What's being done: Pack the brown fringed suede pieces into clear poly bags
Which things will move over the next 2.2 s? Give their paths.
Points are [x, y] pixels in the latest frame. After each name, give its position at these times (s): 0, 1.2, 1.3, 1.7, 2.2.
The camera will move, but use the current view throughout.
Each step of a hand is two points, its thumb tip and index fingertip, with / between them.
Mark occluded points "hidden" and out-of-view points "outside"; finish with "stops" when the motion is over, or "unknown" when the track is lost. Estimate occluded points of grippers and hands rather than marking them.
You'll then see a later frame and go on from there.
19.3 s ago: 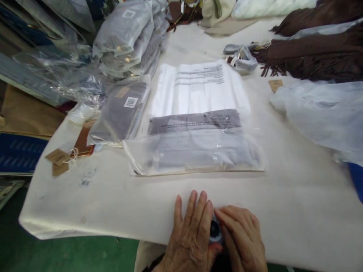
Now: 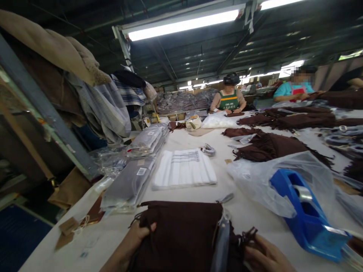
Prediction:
stack of brown fringed suede pieces: [184, 236] [185, 243] [182, 238] [184, 210] [182, 227]
left hand: [161, 222]/[161, 219] [157, 246]/[158, 226] [154, 237]/[155, 219] [142, 210]/[147, 202] [138, 224]/[144, 221]

